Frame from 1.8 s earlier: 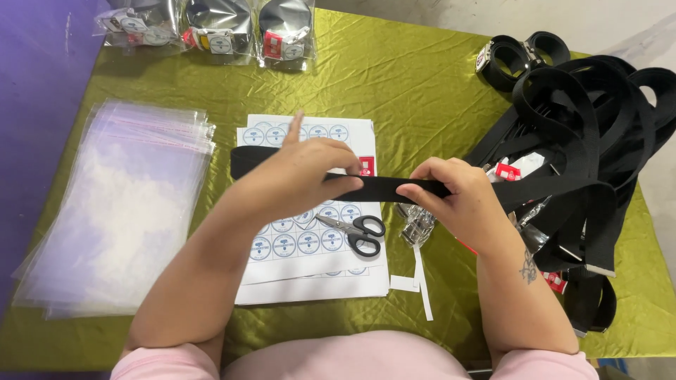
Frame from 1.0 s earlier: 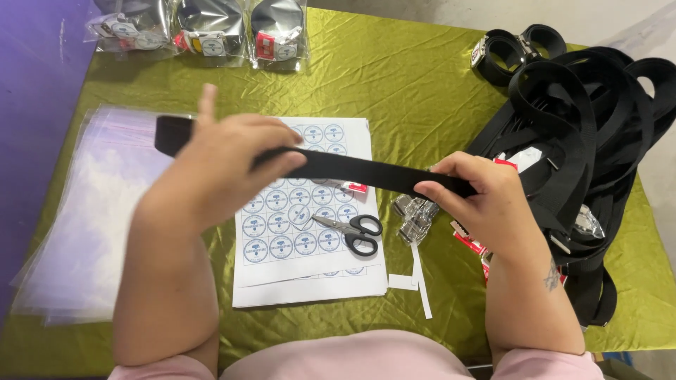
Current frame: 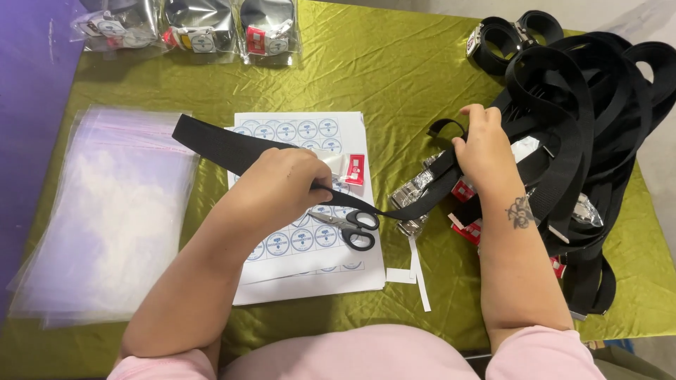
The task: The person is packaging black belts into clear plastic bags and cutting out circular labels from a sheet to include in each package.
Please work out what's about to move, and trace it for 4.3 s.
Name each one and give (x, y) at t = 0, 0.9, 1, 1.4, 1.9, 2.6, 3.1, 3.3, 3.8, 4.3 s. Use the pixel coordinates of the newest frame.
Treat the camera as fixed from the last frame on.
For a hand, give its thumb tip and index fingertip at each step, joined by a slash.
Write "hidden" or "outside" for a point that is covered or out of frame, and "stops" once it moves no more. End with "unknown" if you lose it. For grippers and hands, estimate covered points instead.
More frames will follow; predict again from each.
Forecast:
black belt with metal buckle and red tag: (340, 197) (333, 175) (361, 180) (358, 178) (347, 161) (358, 163) (360, 162) (355, 160) (346, 154) (363, 142)
left hand: (320, 195)/(325, 186) (362, 191)/(366, 188) (355, 187)/(359, 182) (349, 177)/(357, 163) (323, 156)/(334, 140) (319, 162)/(333, 152) (335, 169)/(347, 161) (337, 168)/(347, 160) (328, 159)/(329, 146) (325, 153)/(322, 137)
right hand: (457, 142)/(465, 115) (407, 165)/(399, 135) (404, 169)/(396, 161) (392, 180)/(387, 182) (407, 162)/(399, 164) (427, 156)/(425, 136) (397, 126)/(391, 125) (357, 124)/(376, 126) (365, 163)/(353, 136) (390, 160)/(383, 144)

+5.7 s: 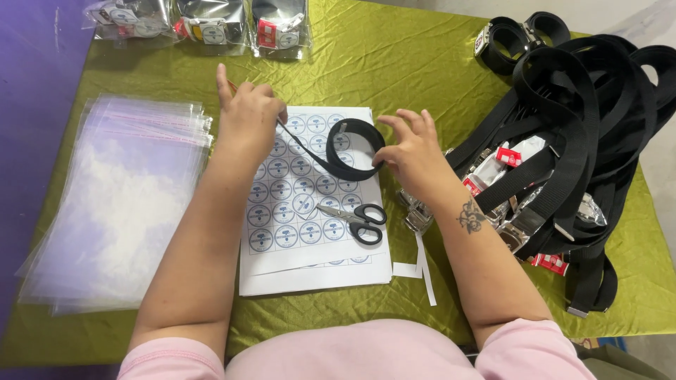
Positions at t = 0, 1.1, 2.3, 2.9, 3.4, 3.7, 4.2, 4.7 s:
left hand: (273, 125)/(284, 127) (302, 140)/(311, 144) (286, 138)/(296, 145) (315, 151)/(330, 141) (304, 147)/(321, 115) (277, 122)/(276, 80) (189, 152)/(147, 130) (160, 165)/(159, 138)
right hand: (389, 164)/(377, 164) (347, 194)/(343, 172) (345, 181)/(340, 169) (385, 158)/(373, 164) (353, 164)/(351, 153) stops

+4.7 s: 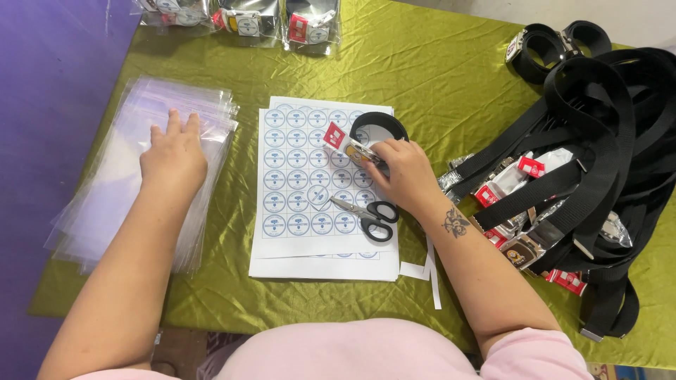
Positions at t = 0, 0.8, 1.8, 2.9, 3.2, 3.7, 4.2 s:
black belt with metal buckle and red tag: (373, 139) (373, 140) (366, 147) (368, 147) (360, 159) (369, 155) (357, 144)
clear plastic bag: (150, 177) (276, 142) (306, 105) (304, 105) (323, 101) (330, 105) (303, 91)
left hand: (188, 146)/(190, 122) (334, 166)/(339, 142) (323, 140)/(333, 129) (311, 136)/(315, 99) (321, 144)/(332, 111) (345, 158)/(370, 135) (356, 166)/(384, 142)
right hand: (366, 164)/(371, 155) (367, 167)/(374, 154) (366, 167)/(375, 155) (370, 161)/(385, 167) (358, 163)/(371, 180) (375, 142)/(368, 162) (360, 158)/(359, 149)

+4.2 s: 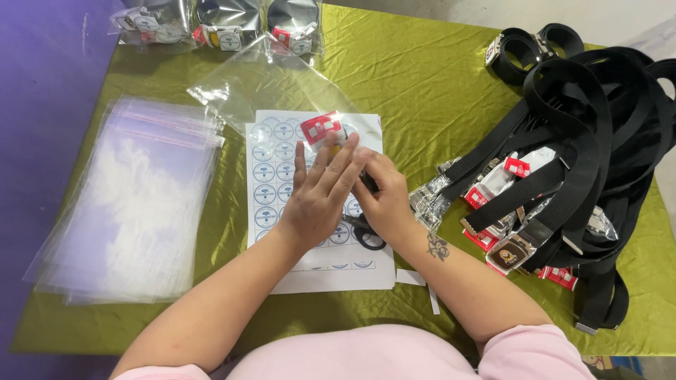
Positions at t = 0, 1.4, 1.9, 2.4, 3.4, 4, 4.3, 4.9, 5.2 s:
black belt with metal buckle and red tag: (343, 156) (335, 164) (324, 160) (315, 137) (322, 142) (307, 140) (326, 146) (312, 142) (318, 146)
clear plastic bag: (285, 109) (304, 130) (322, 152) (338, 150) (340, 159) (338, 153) (341, 160) (337, 157) (340, 163)
left hand: (343, 178)/(369, 153) (335, 158)/(326, 131) (327, 154)/(346, 145) (357, 173)/(366, 161) (239, 142)/(302, 121) (241, 145)/(302, 120) (264, 146)/(319, 126) (256, 141)/(304, 120) (267, 144)/(313, 127)
right hand: (347, 169)/(345, 161) (326, 187)/(333, 162) (323, 192)/(333, 145) (349, 176)/(345, 159) (343, 172)/(329, 166) (341, 176)/(347, 143) (335, 187)/(341, 169) (339, 178)/(324, 159) (336, 185)/(323, 166)

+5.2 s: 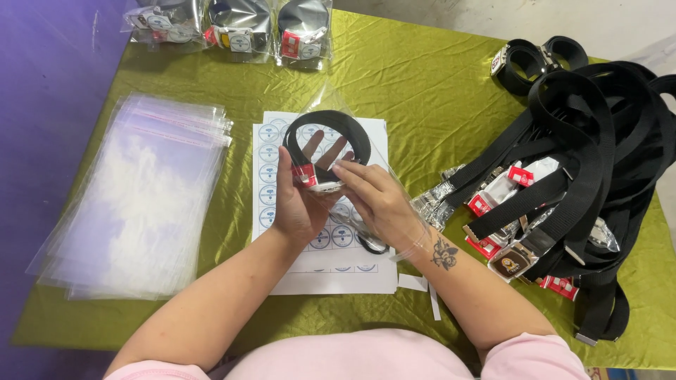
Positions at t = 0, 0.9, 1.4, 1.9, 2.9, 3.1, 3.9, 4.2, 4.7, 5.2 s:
black belt with metal buckle and red tag: (326, 150) (346, 153) (320, 137) (315, 133) (315, 133) (315, 133) (315, 133) (315, 133) (321, 138) (324, 139)
clear plastic bag: (349, 167) (371, 176) (357, 146) (351, 140) (351, 140) (351, 140) (351, 140) (351, 140) (356, 148) (358, 152)
cut-out white label with blue circular logo: hidden (317, 209) (317, 209) (317, 209) (319, 200) (334, 190) (410, 179) (422, 165) (363, 173) (340, 169)
left hand: (277, 146)/(322, 131) (309, 139)/(305, 103) (321, 160)/(324, 145) (322, 220)/(298, 194) (316, 202)/(320, 191) (327, 182)/(332, 177) (340, 188)/(335, 163) (289, 153)/(274, 127) (314, 173)/(294, 134) (316, 165)/(310, 140)
right hand: (343, 188)/(332, 170) (355, 179)/(351, 164) (411, 152)/(396, 140) (372, 197)/(363, 191) (345, 218)/(343, 199) (348, 217)/(350, 193) (414, 179)/(417, 178) (432, 163)/(429, 169) (373, 174)/(370, 170) (352, 170)/(344, 163)

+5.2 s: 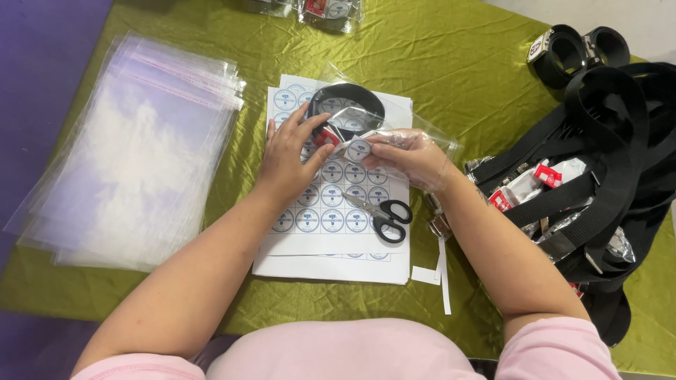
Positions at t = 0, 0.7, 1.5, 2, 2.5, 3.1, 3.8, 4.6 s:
black belt with metal buckle and red tag: (345, 116) (347, 119) (348, 119) (348, 120) (348, 120) (348, 130) (367, 126) (341, 148)
clear plastic bag: (380, 134) (380, 137) (381, 139) (381, 142) (378, 145) (392, 124) (410, 91) (362, 115)
cut-out white label with blue circular logo: (358, 151) (349, 151) (341, 150) (336, 151) (334, 153) hidden hidden hidden
left hand: (335, 144)/(330, 115) (346, 160)/(329, 113) (347, 166)/(330, 112) (347, 168)/(330, 112) (345, 170)/(331, 113) (350, 175)/(339, 144) (311, 126)/(304, 99) (304, 119)/(302, 120)
right hand: (372, 153)/(363, 144) (363, 156)/(361, 145) (367, 159)/(365, 155) (356, 156)/(368, 170) (349, 154)/(369, 173) (488, 110)/(476, 88) (439, 105)/(442, 104) (429, 123)/(435, 119)

